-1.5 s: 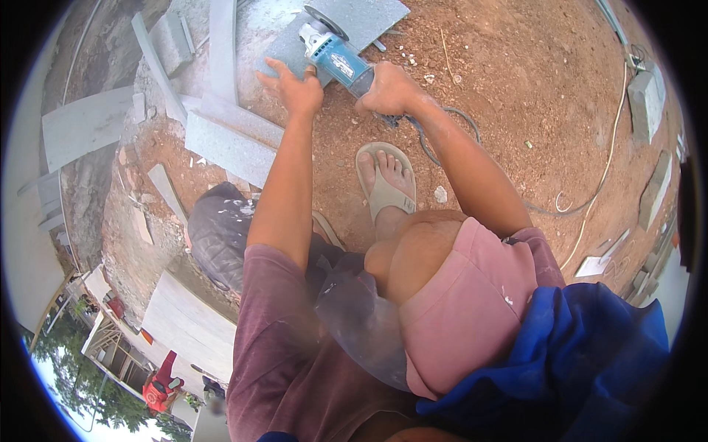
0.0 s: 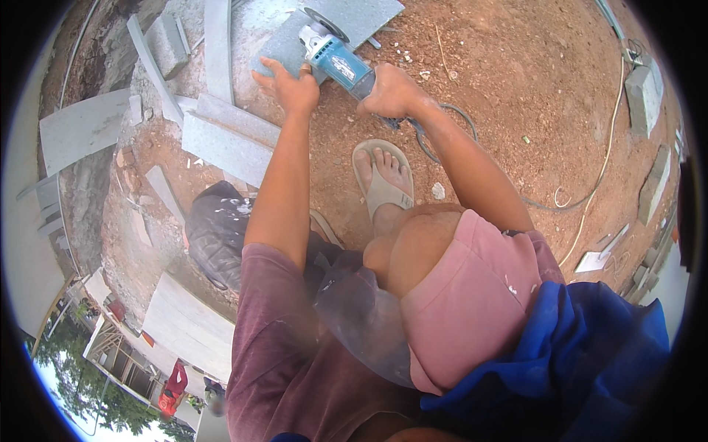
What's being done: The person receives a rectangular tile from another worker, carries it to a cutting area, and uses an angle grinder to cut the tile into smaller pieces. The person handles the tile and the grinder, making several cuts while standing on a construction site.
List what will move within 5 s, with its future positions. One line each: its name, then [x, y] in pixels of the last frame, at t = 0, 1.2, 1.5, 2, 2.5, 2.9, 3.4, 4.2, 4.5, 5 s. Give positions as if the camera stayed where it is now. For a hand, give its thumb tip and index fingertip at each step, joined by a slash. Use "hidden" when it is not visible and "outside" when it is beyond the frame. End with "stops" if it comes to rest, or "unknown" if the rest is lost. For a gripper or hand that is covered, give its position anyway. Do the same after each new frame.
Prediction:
teal angle grinder: [340, 63] [343, 65] [344, 66] [345, 66] [347, 67] [347, 67] [351, 69] [366, 76] [442, 68] [483, 90]
grey square tile piece: [288, 49] hidden hidden [290, 46] [290, 48] hidden hidden [294, 49] [305, 44] [327, 35]
right hand: [368, 109]/[380, 102] [371, 112]/[383, 104] [371, 112]/[385, 104] [371, 114]/[385, 106] [373, 115]/[387, 106] [373, 116]/[388, 108] [378, 117]/[390, 107] [383, 126]/[392, 109] [434, 116]/[443, 103] [460, 127]/[470, 118]

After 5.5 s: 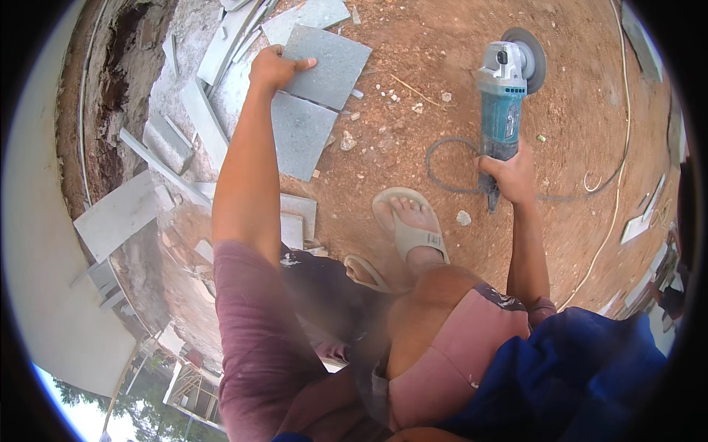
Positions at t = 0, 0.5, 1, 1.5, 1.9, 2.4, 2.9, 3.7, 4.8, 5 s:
teal angle grinder: [502, 109] [494, 116] [461, 114] [405, 125] [381, 125] [302, 116] [302, 113] [301, 116] [297, 113] [295, 111]
grey square tile piece: [325, 67] [294, 35] [290, 80] [284, 130] [298, 128] [297, 142] [294, 140] stops
left hand: [315, 63]/[286, 56] [258, 41]/[263, 39] [298, 100]/[280, 89] [291, 143]/[283, 142] [340, 156]/[334, 169] [324, 161]/[260, 123] [324, 156]/[264, 123] [328, 156]/[265, 123] unknown
right hand: [484, 159]/[492, 147] [476, 169]/[486, 157] [447, 171]/[457, 156] [406, 183]/[412, 157] [391, 182]/[399, 158] [340, 163]/[352, 155] [333, 162]/[348, 148] [336, 161]/[351, 153] [334, 160]/[349, 150] [331, 159]/[346, 148]

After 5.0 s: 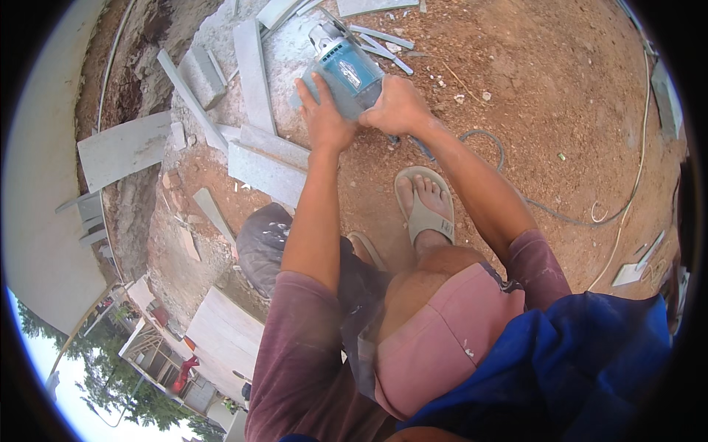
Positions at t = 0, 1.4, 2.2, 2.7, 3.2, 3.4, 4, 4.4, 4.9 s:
teal angle grinder: [348, 66] [414, 71] [487, 61] [489, 43] [483, 33] [483, 40] [480, 42] stops
grey square tile piece: [335, 93] [353, 83] [346, 85] [355, 79] [342, 82] [313, 100] [327, 107] stops
left hand: [363, 122]/[312, 73] [373, 117]/[334, 78] [456, 145]/[452, 147] [391, 103]/[335, 52] [361, 112]/[312, 57] [339, 120]/[285, 75] [349, 132]/[300, 86] stops
right hand: [370, 118]/[387, 114] [416, 125]/[427, 107] [456, 102]/[466, 101] [465, 78]/[494, 81] [466, 64]/[502, 67] [466, 67]/[504, 70] [466, 69]/[501, 68] stops

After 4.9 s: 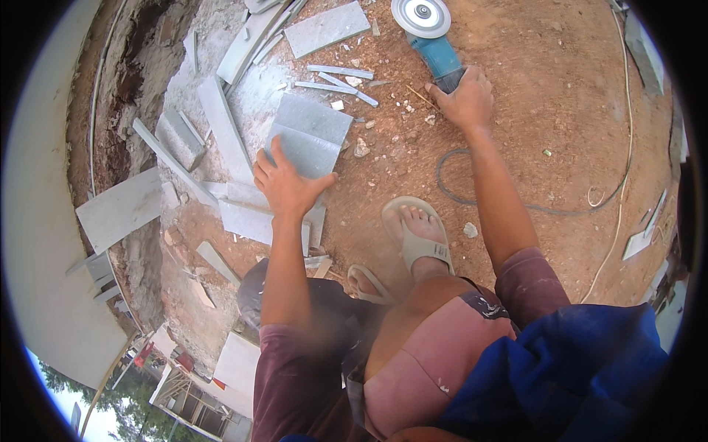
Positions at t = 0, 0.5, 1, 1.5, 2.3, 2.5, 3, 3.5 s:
teal angle grinder: [437, 53] [432, 53] [429, 56] [427, 57] stops
grey square tile piece: [303, 156] [302, 155] [305, 154] [305, 153] [306, 151] [309, 137] [312, 145] [236, 385]
left hand: [327, 178]/[274, 140] [328, 178]/[274, 138] [329, 177]/[274, 140] [330, 175]/[277, 138] [329, 173]/[272, 138] [333, 161]/[277, 123] [299, 124]/[281, 115] [209, 348]/[176, 293]
right hand: [432, 86]/[467, 75] [432, 88]/[465, 73] [441, 91]/[482, 74] [443, 97]/[469, 80] [422, 109]/[455, 80] [349, 148]/[375, 113] [332, 138]/[344, 128] [213, 339]/[183, 262]

